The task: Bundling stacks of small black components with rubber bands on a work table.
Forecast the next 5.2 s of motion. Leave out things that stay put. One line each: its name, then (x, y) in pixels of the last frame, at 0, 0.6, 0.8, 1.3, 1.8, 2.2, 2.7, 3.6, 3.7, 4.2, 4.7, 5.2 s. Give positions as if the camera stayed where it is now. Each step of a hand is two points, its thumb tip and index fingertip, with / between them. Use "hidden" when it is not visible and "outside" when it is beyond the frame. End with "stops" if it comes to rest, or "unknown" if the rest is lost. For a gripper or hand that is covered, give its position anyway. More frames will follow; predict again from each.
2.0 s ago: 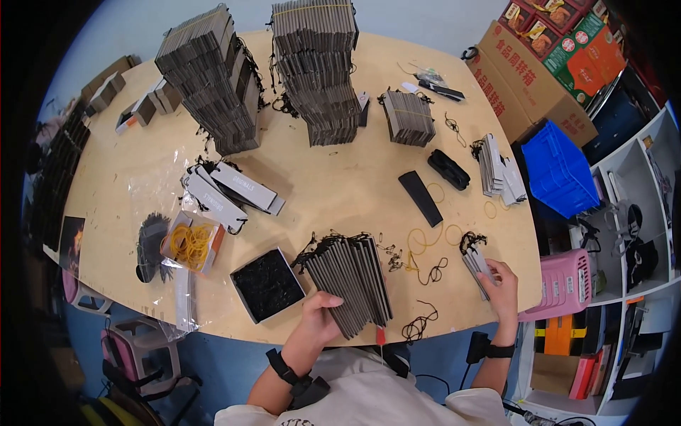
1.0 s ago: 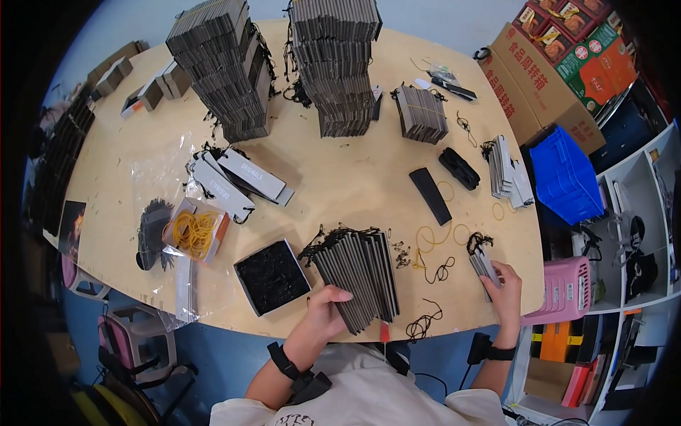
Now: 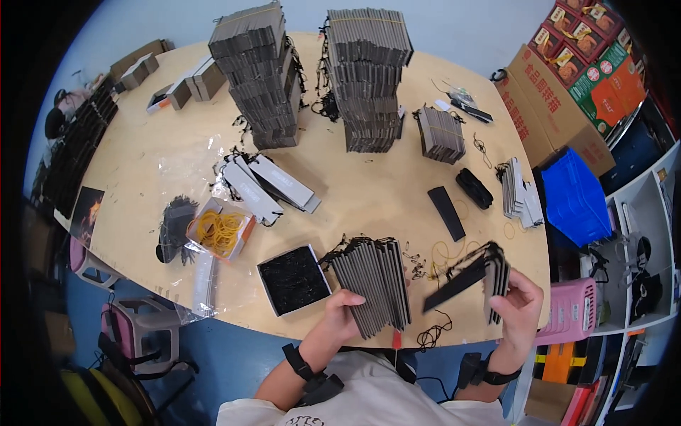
large stack of grey tags with black cords: (372, 284) (370, 288) (372, 288) (369, 285) (376, 285) (375, 281) (378, 285) (375, 296) (377, 295) (374, 284) (385, 278) (384, 278)
small stack of grey tags with black cords: (495, 283) (413, 277) (414, 277) (412, 278) (412, 261) (406, 274) hidden hidden hidden hidden hidden hidden
left hand: (358, 303)/(393, 266) (354, 306)/(386, 276) (353, 304)/(385, 276) (354, 299)/(385, 268) (360, 296)/(395, 269) (358, 295)/(385, 271) (357, 292)/(386, 271) (337, 269)/(386, 277) (342, 266)/(392, 275) (340, 297)/(340, 283) (374, 291)/(373, 255) (365, 294)/(376, 259)
right hand: (482, 301)/(491, 270) (412, 288)/(423, 262) (411, 286)/(423, 261) (418, 275)/(418, 256) (423, 261)/(428, 236) (409, 276)/(419, 256) (398, 306)/(416, 275) (393, 326)/(365, 303) (395, 323)/(363, 298) (394, 307)/(370, 267) (394, 301)/(383, 254) (390, 298)/(382, 261)

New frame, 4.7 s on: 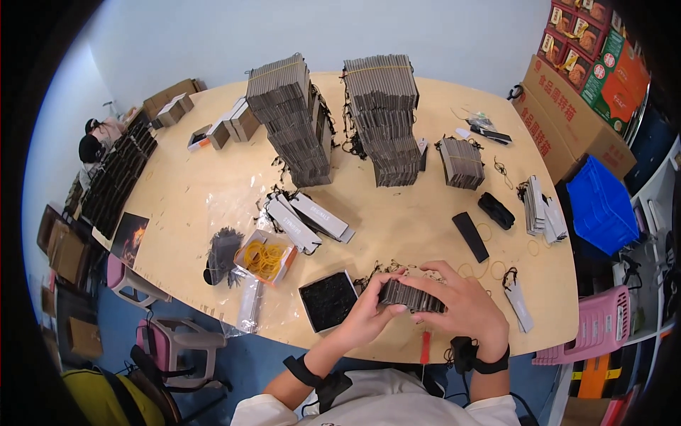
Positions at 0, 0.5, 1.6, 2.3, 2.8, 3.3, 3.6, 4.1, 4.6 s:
large stack of grey tags with black cords: (411, 297) (410, 297) (405, 296) (394, 296) stops
yellow rubber band: hidden hidden hidden hidden (252, 253) (247, 252) (249, 250) (346, 292) (353, 292)
left hand: (402, 310)/(401, 278) (394, 313)/(402, 281) (391, 308)/(386, 264) (259, 253)/(259, 246) (247, 253)/(244, 251) (240, 247)/(238, 242) (239, 244)/(238, 240) (333, 280)/(330, 265) (359, 273)/(357, 261)
right hand: (418, 317)/(407, 275) (415, 315)/(406, 281) (404, 318)/(388, 288) (407, 311)/(389, 284) (406, 309)/(389, 281) stops

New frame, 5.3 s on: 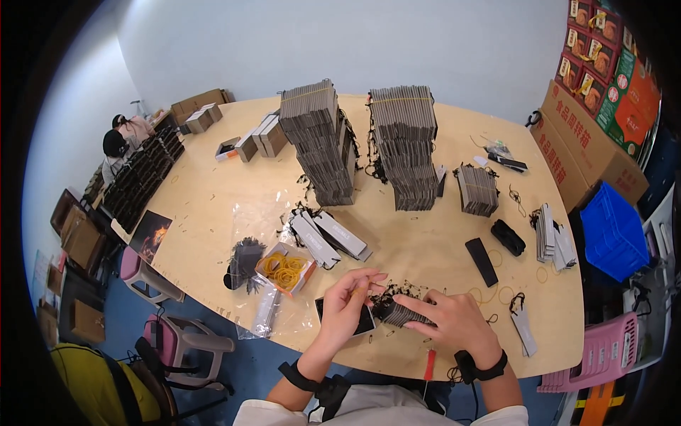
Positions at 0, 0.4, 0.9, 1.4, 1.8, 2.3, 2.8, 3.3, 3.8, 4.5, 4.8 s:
yellow rubber band: (373, 285) (368, 287) (370, 299) (363, 294) (359, 291) (356, 298) (349, 302) (346, 298) (346, 296) (360, 300) (370, 300)
left hand: (366, 283)/(375, 267) (369, 292)/(373, 270) (369, 295)/(364, 298) (360, 284)/(356, 294) (355, 282)/(358, 292) (351, 288)/(352, 297) (343, 283)/(354, 274) (339, 290)/(348, 278) (345, 296)/(344, 286) (363, 301)/(362, 295) (365, 302)/(364, 298)

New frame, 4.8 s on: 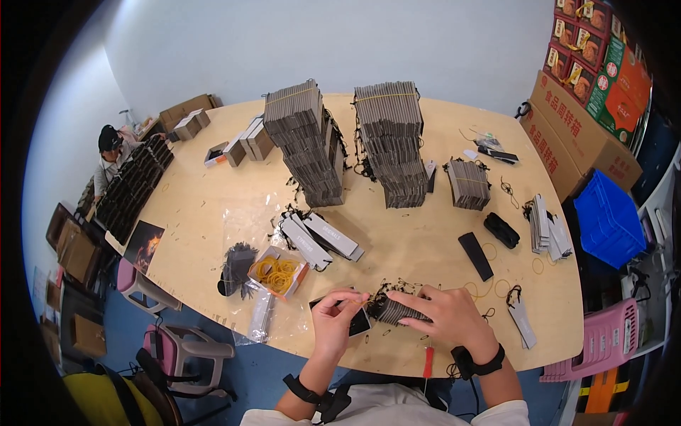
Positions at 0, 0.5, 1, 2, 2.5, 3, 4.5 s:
yellow rubber band: (364, 300) (379, 309) (376, 310) (375, 314) (375, 311) (366, 313) (387, 307)
left hand: (358, 302)/(357, 298) (375, 309)/(373, 299) (374, 313)/(370, 293) (369, 322)/(369, 313) (375, 310)/(374, 300) (372, 300)/(374, 294) (395, 308)/(385, 306)

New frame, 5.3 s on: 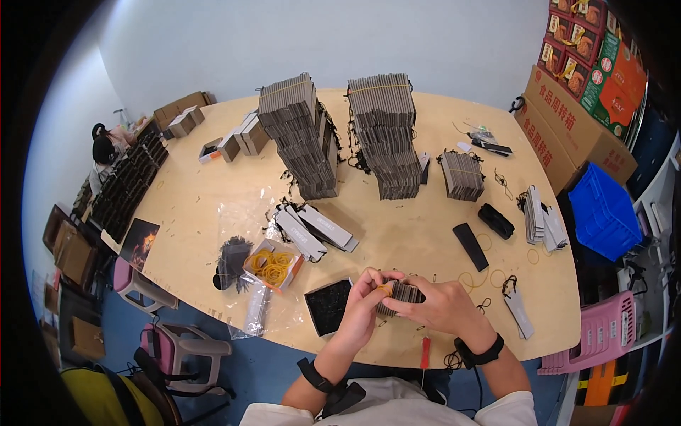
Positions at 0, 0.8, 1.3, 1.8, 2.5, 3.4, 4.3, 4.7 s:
left hand: (390, 286)/(380, 287) (389, 285)/(387, 281) (379, 278)/(378, 278) (381, 289)/(379, 285) (377, 284)/(379, 287) (379, 287)/(388, 278) (386, 304)/(397, 280) (386, 300)/(395, 292)
right hand: (407, 306)/(390, 301) (403, 307)/(393, 292) (404, 310)/(388, 296) (402, 312)/(389, 290) (402, 311)/(389, 291) (399, 310)/(388, 286) (397, 309)/(393, 287) (398, 309)/(402, 291)

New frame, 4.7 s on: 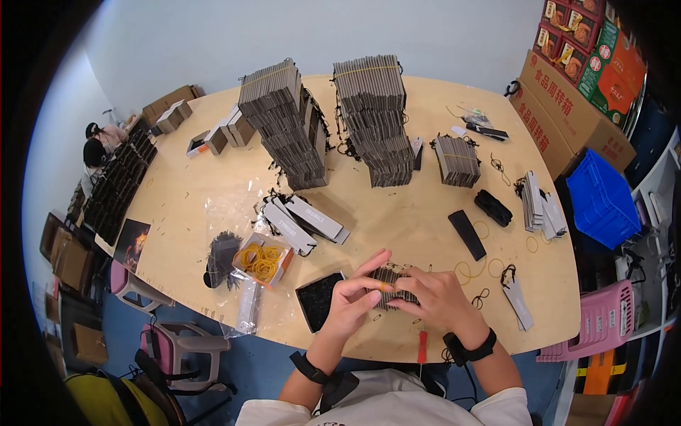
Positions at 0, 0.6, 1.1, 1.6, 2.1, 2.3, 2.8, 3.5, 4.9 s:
yellow rubber band: (384, 286) (378, 288) (376, 282) (368, 275) (378, 283) (384, 286) (388, 289) (405, 297) (404, 307)
left hand: (378, 295)/(388, 287) (377, 295)/(382, 298) (374, 286)/(378, 288) (366, 280)/(369, 279) (374, 289)/(375, 290) (373, 289)/(376, 293) (368, 296)/(369, 297) (392, 303)/(387, 300) (393, 307)/(378, 312)
right hand: (392, 303)/(395, 284) (394, 306)/(384, 285) (392, 305)/(383, 285) (391, 303)/(376, 281) (390, 301)/(383, 282) (390, 303)/(397, 287) (389, 306)/(407, 286) (410, 317)/(425, 297) (410, 319)/(431, 317)

